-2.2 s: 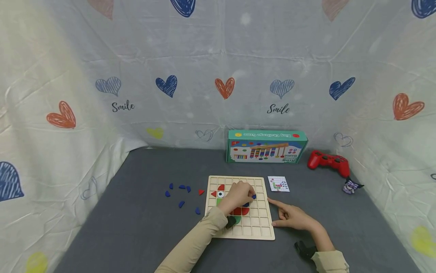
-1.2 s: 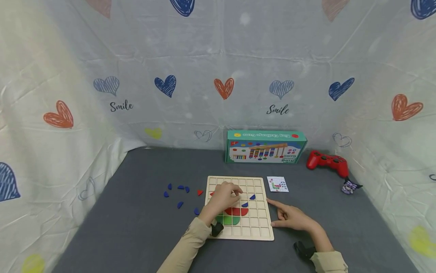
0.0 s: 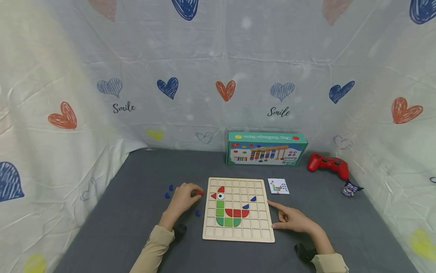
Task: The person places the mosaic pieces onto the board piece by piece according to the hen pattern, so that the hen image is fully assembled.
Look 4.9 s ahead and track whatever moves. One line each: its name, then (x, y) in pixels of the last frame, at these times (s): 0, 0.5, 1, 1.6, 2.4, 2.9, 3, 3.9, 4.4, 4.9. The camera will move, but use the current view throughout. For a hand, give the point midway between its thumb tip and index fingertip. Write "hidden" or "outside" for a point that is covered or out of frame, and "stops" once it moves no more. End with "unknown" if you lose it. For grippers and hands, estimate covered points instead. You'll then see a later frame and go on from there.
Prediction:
blue semicircle mosaic piece: (167, 196) hidden hidden (162, 197) (170, 197) (184, 197) (187, 197) (213, 202) (226, 204) (238, 204)
left hand: (201, 195) (184, 196) (171, 198) (162, 198) (169, 198) (184, 199) (187, 199) (213, 202) (227, 205) (238, 205)

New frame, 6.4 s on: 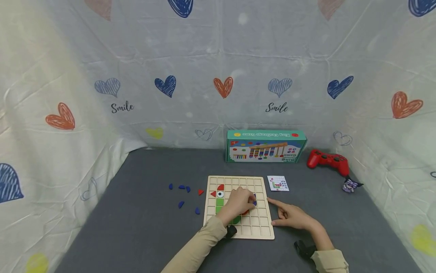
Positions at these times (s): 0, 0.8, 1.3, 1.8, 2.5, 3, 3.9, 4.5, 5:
blue semicircle mosaic piece: (170, 187) (170, 187) (170, 187) (170, 187) hidden hidden (167, 188) (175, 190) (185, 194)
left hand: (255, 205) (250, 205) (240, 201) (222, 196) (190, 191) (176, 188) (167, 190) (175, 191) (186, 195)

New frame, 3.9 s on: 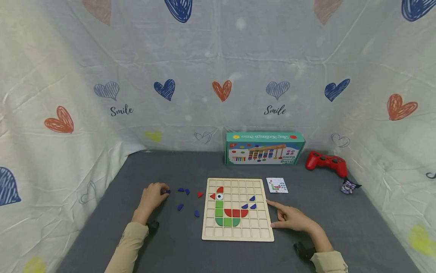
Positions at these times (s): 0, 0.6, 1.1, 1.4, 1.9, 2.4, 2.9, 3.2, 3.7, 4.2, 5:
blue semicircle mosaic piece: (167, 191) (174, 192) (185, 196) (193, 198) (206, 202) (221, 207) (234, 208) (240, 209) (249, 211) (254, 213) (255, 215)
left hand: (167, 193) (174, 193) (185, 198) (193, 200) (207, 204) (222, 208) (235, 210) (240, 210) (249, 213) (254, 214) (255, 217)

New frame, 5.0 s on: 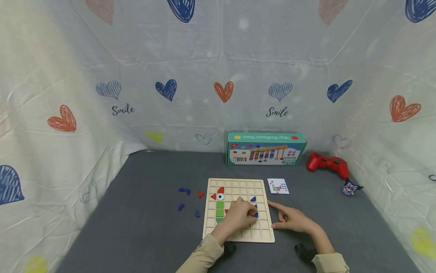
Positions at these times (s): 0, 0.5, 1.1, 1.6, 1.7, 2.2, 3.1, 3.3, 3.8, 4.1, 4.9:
left hand: (256, 217) (247, 214) (229, 208) (208, 200) (204, 199) (185, 196) (179, 191) (180, 190) stops

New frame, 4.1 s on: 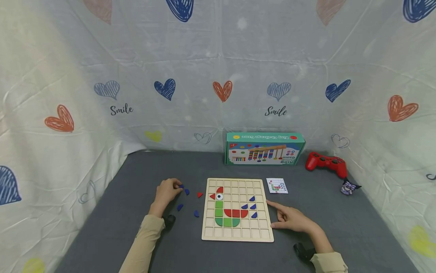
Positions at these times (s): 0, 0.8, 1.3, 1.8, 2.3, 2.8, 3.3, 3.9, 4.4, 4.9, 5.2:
blue semicircle mosaic piece: (181, 186) (183, 186) (186, 184) (197, 186) (212, 188) (224, 190) (235, 193) (244, 196) (251, 196) (259, 196) (260, 198)
left hand: (180, 187) (182, 187) (186, 185) (198, 187) (213, 189) (225, 192) (235, 196) (245, 198) (252, 198) (259, 198) (260, 199)

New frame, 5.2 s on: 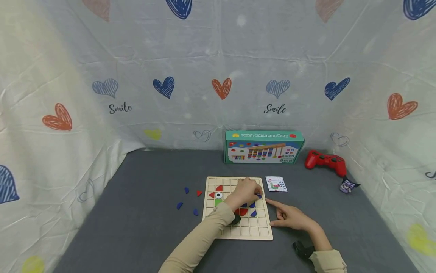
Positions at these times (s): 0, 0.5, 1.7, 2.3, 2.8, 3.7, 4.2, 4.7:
left hand: (259, 197) (259, 200) (251, 199) (235, 197) (219, 193) (187, 190) (184, 192) (187, 192)

